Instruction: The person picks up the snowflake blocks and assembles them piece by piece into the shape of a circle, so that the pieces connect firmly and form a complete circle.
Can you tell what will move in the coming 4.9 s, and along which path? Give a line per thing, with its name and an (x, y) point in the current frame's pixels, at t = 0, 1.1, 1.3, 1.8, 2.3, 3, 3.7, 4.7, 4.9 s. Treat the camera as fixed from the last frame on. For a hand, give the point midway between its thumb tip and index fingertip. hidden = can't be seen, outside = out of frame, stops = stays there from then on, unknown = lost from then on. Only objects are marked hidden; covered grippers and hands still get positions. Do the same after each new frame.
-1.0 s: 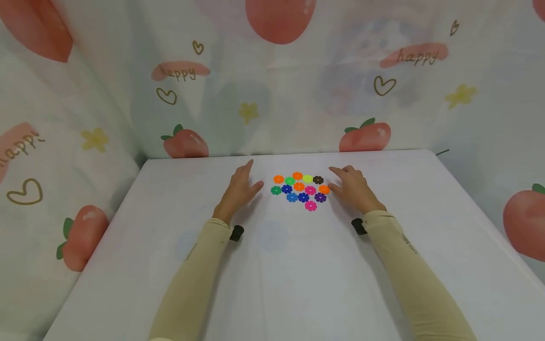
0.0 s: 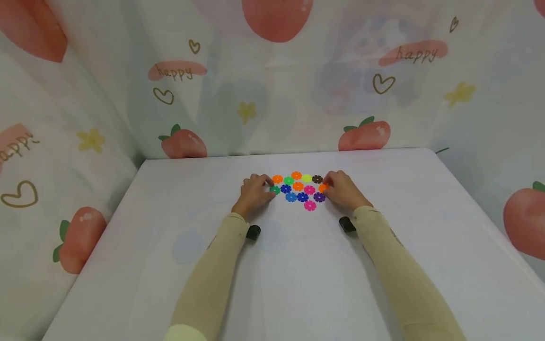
dark green snowflake block: (275, 189) (258, 185) (258, 181) (263, 180) (272, 183) (276, 181) (279, 182) (278, 178) (276, 178)
orange snowflake block: (323, 188) (328, 186) (324, 184) (319, 176) (310, 173) (287, 177) (285, 180) (286, 177) (284, 176)
left hand: (283, 190) (267, 184) (267, 182) (272, 180) (280, 184) (287, 183) (288, 186) (288, 183) (286, 181)
right hand: (334, 188) (340, 183) (337, 181) (331, 173) (320, 170) (298, 171) (297, 178) (302, 172) (313, 165)

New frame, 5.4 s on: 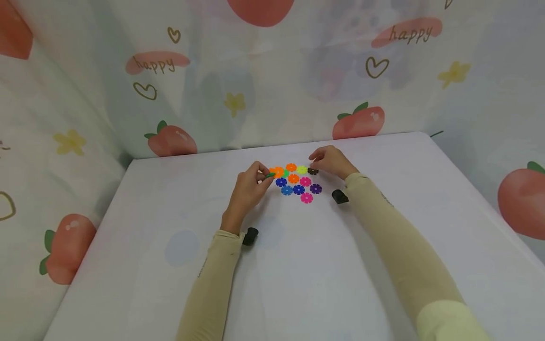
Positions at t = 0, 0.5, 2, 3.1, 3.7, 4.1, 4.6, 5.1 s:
brown snowflake block: (313, 170) (313, 169) (287, 172) (283, 173) (281, 179) stops
right hand: (320, 163) (325, 168) (297, 175) (294, 175) (298, 171) (319, 165) (325, 187) (322, 177)

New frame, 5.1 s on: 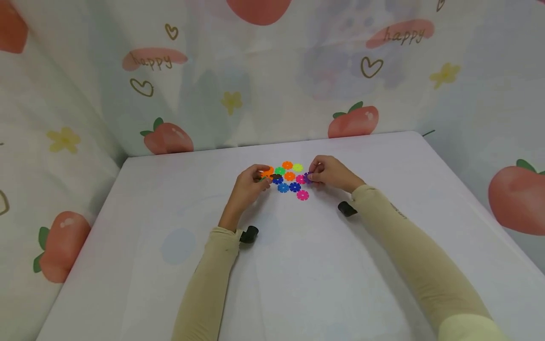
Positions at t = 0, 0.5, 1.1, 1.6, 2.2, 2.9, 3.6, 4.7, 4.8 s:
dark green snowflake block: (258, 177) (260, 178) (260, 179) (260, 179) (269, 198) (267, 203) (271, 204) stops
orange snowflake block: (266, 174) (268, 175) (268, 175) (267, 177) (274, 191) stops
purple snowflake block: (307, 177) (293, 176) (288, 177) (283, 179) stops
left hand: (280, 174) (283, 174) (284, 174) (285, 177) (290, 181) stops
right hand: (318, 175) (305, 173) (300, 173) (296, 172) (294, 171) (311, 175) (312, 172) (301, 180) (301, 181)

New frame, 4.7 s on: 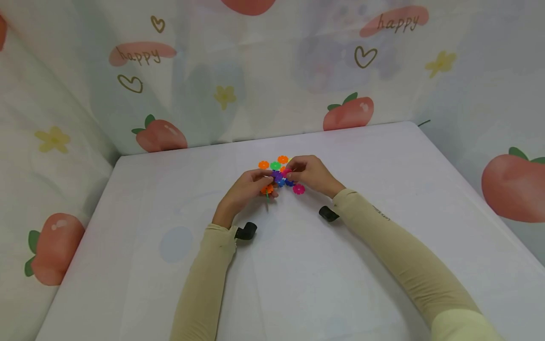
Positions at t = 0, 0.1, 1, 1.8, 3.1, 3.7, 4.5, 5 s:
dark green snowflake block: (267, 199) (271, 199) (270, 204) (269, 204) (267, 211) (268, 211) (267, 215) (264, 215)
orange snowflake block: (267, 190) (268, 191) (267, 197) (262, 196) (261, 203) stops
purple snowflake block: (277, 176) (277, 176) (275, 185) (265, 182) (262, 187) (264, 188) hidden hidden
pink snowflake block: (286, 173) (286, 173) (280, 181) (270, 176) stops
right hand: (296, 175) (296, 176) (292, 183) (294, 157) (297, 164) (291, 169) (288, 173) (288, 175)

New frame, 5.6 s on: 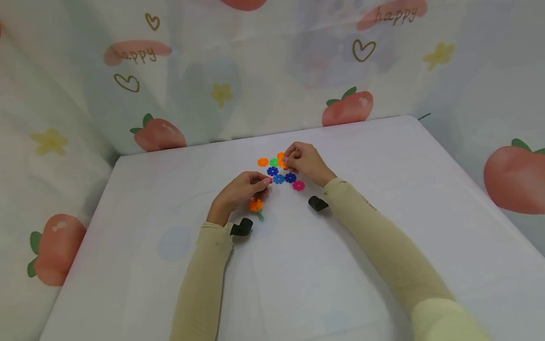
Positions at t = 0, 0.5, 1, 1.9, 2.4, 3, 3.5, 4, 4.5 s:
dark green snowflake block: (261, 215) (267, 214) (273, 213) (260, 218) (263, 221) (272, 219) (277, 221) (280, 222) (284, 222)
orange snowflake block: (256, 206) (261, 205) (264, 205) (254, 211) (254, 215) (262, 215) (267, 217) (270, 218) (273, 220)
brown snowflake block: hidden hidden hidden (254, 202) (252, 207) (259, 207) (263, 207) (265, 209) (267, 212)
purple snowflake block: hidden hidden hidden (252, 193) (248, 197) (255, 197) (260, 198) (262, 199) (262, 204)
pink snowflake block: (269, 180) (270, 178) (265, 181) (257, 186) (253, 188) (258, 188) (263, 188) (265, 190) (263, 194)
orange snowflake block: (283, 163) (275, 167) (272, 173) (262, 177) (258, 181) (263, 181) (268, 182) (270, 184) (265, 189)
dark blue snowflake block: (290, 177) (290, 177) (290, 177) (290, 177) (288, 178) (291, 169) (281, 175) (275, 179) (270, 181)
left hand: (281, 183) (282, 180) (281, 181) (271, 178) (265, 181) (271, 181) (276, 181) stops
right hand: (293, 161) (286, 163) (285, 170) (287, 164) (298, 177) (302, 169) (292, 176) (287, 182) (283, 180)

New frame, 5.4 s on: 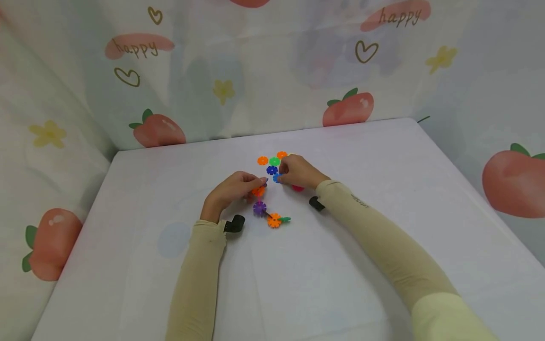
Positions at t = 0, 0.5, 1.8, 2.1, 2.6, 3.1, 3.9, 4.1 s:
pink snowflake block: (297, 188) (297, 188) (297, 188) (297, 188) (297, 188) (297, 184) (286, 178) (280, 179)
right hand: (289, 177) (290, 176) (283, 172) (282, 175) (284, 173) (306, 185) (297, 180) (292, 181)

